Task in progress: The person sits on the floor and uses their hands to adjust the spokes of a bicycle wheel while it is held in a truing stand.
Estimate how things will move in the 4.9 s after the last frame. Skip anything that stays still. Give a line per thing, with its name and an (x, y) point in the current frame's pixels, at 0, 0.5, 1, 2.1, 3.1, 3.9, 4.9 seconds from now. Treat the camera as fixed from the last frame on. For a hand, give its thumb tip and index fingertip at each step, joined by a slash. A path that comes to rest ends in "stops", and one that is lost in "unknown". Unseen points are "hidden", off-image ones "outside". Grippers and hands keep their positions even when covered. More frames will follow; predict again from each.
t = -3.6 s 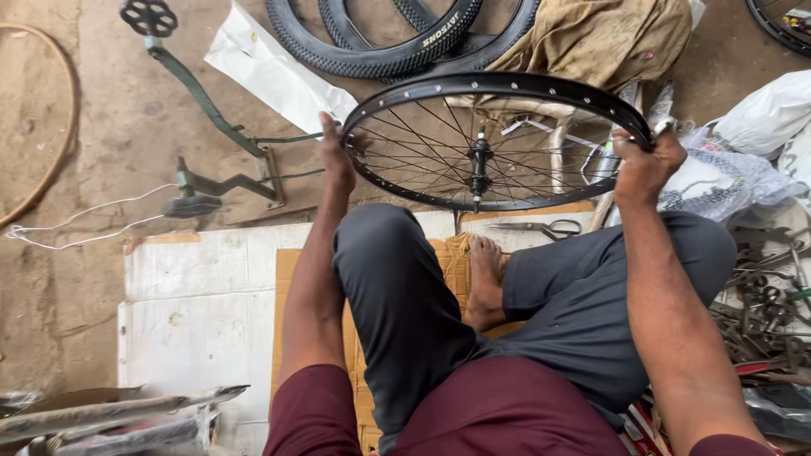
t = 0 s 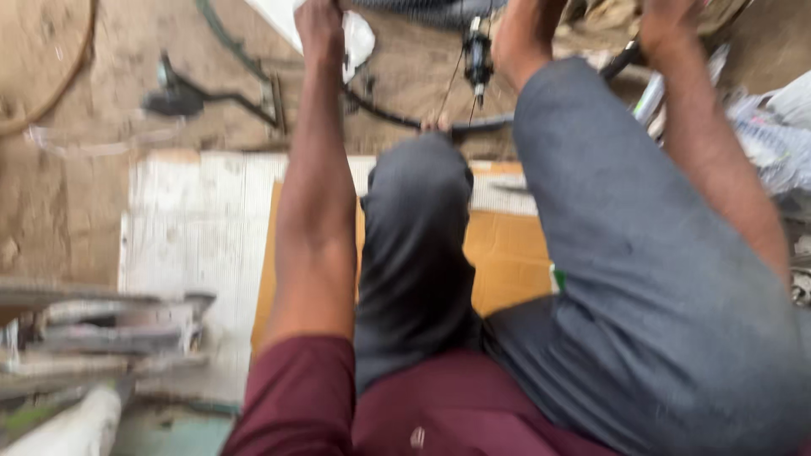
black spoked bicycle wheel: hidden (456, 79) (458, 75) (471, 87) (477, 76) (491, 82) (462, 62)

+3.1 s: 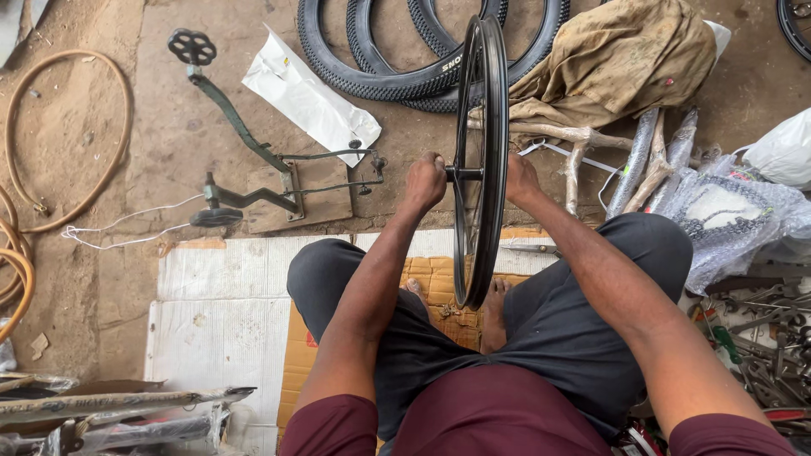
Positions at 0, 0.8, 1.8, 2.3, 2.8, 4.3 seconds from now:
black spoked bicycle wheel: (479, 165) (492, 171) (466, 157) (469, 164) (476, 162) (480, 133)
left hand: (439, 155)/(439, 159) (469, 156)/(445, 154) (461, 190)/(438, 148) (462, 194)/(440, 154) (474, 190)/(448, 169) (463, 176)/(435, 154)
right hand: (491, 168)/(498, 176) (499, 159)/(498, 171) (476, 166)/(494, 173) (481, 179)/(491, 173) (486, 177)/(492, 175) (533, 173)/(550, 167)

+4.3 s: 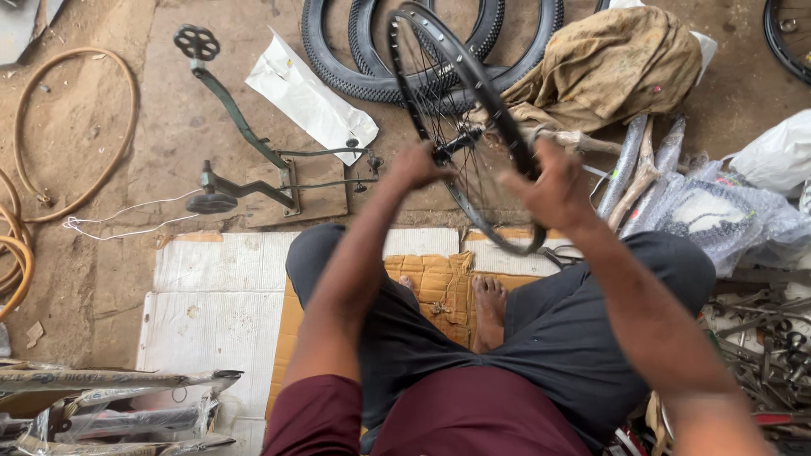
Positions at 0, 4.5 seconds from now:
black spoked bicycle wheel: (466, 133) (449, 135)
left hand: (452, 175)/(426, 154) (392, 75)/(388, 78)
right hand: (513, 170)/(530, 165) (482, 192)/(513, 173)

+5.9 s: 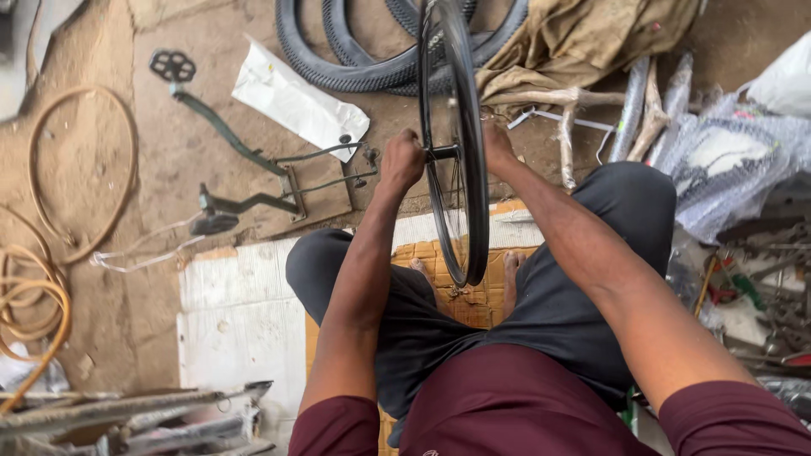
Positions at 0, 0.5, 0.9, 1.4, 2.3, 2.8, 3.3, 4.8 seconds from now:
black spoked bicycle wheel: (452, 146) (445, 143) (451, 140) (461, 138) (465, 136) (463, 137) (465, 139) (478, 140)
left hand: (411, 136)/(415, 135) (410, 135)/(412, 134) (409, 137)/(415, 131) (419, 134)/(422, 128) (419, 135)/(423, 129) (420, 134)/(423, 126) (420, 135)/(423, 127) (470, 173)/(442, 128)
right hand: (468, 128)/(466, 143) (464, 123)/(468, 132) (467, 121)/(471, 134) (478, 122)/(476, 135) (484, 119)/(481, 138) (480, 120)/(480, 139) (480, 131)/(480, 139) (494, 123)/(493, 135)

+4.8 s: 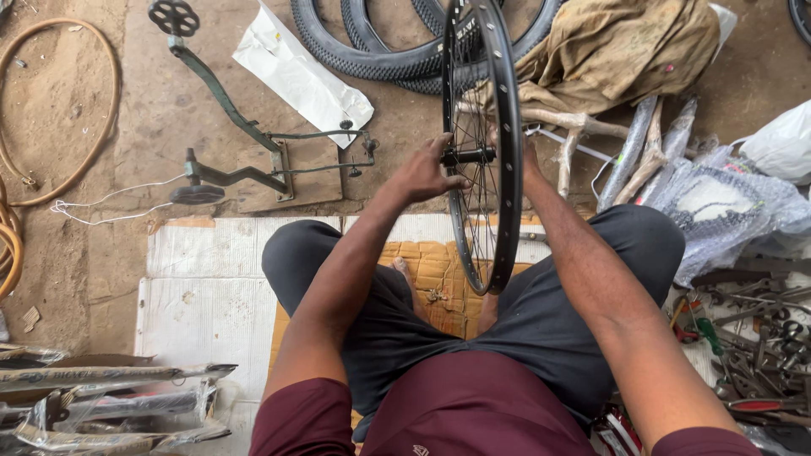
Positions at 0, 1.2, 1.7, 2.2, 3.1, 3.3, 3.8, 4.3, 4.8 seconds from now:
black spoked bicycle wheel: (482, 149) (468, 150) (469, 149) (462, 151) (457, 152) (460, 151) (466, 151) (468, 154) (454, 148)
left hand: (469, 182)/(447, 131) (438, 123)/(435, 148) (438, 123)/(434, 151) (433, 124)/(429, 142) (434, 126)/(427, 142) (435, 125)/(429, 142) (437, 126)/(431, 143) (461, 156)/(437, 133) (459, 181)/(432, 129)
right hand: (499, 135)/(496, 147) (486, 140)/(484, 149) (492, 139)/(487, 154) (478, 138)/(477, 151) stops

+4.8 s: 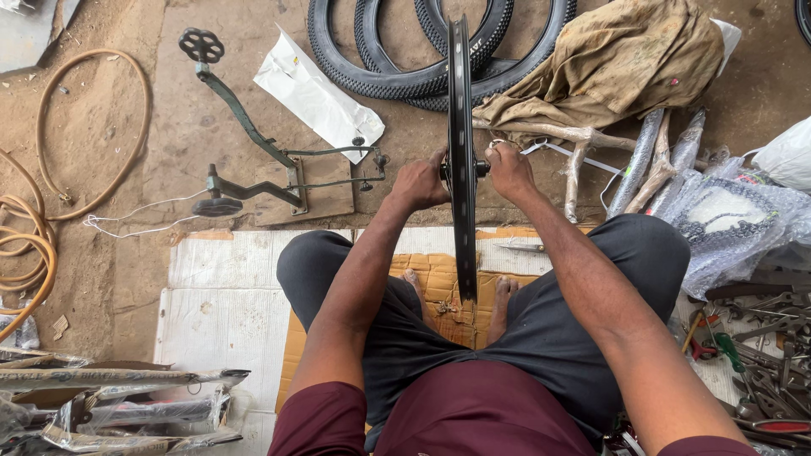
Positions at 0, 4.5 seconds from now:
black spoked bicycle wheel: (463, 162) (473, 148)
small metal spoke key: (497, 144) (566, 166)
left hand: (468, 194)/(441, 145) (452, 64)/(449, 69)

